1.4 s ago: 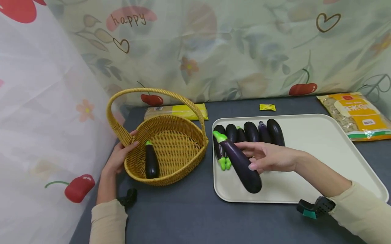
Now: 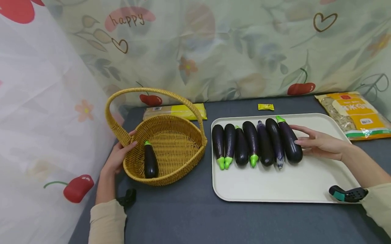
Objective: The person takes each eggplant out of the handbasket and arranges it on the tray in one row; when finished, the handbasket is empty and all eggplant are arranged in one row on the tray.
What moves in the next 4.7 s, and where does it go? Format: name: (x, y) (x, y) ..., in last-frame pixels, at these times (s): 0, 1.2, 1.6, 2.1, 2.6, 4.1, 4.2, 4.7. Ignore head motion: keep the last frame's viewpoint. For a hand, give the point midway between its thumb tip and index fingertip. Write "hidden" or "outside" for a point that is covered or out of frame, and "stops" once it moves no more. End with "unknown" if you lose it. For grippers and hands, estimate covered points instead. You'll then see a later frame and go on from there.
right hand: (288, 133) (287, 133) (293, 124) (272, 125) (234, 136) (162, 151) (160, 152) (152, 154)

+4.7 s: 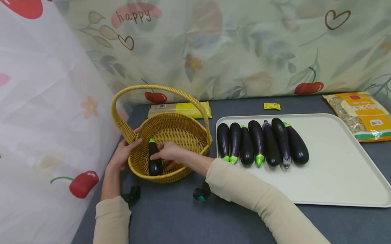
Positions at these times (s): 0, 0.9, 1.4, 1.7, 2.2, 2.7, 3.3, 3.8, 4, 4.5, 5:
slender purple eggplant with green stem: (155, 158) (154, 156) (158, 150) (159, 145) (171, 144) (196, 154) (237, 167) (273, 152) (285, 146) (309, 136) (313, 143)
right hand: (156, 152) (156, 154) (159, 146) (162, 140) (175, 140) (199, 150) (239, 161) (274, 148) (286, 141) (309, 133) (315, 140)

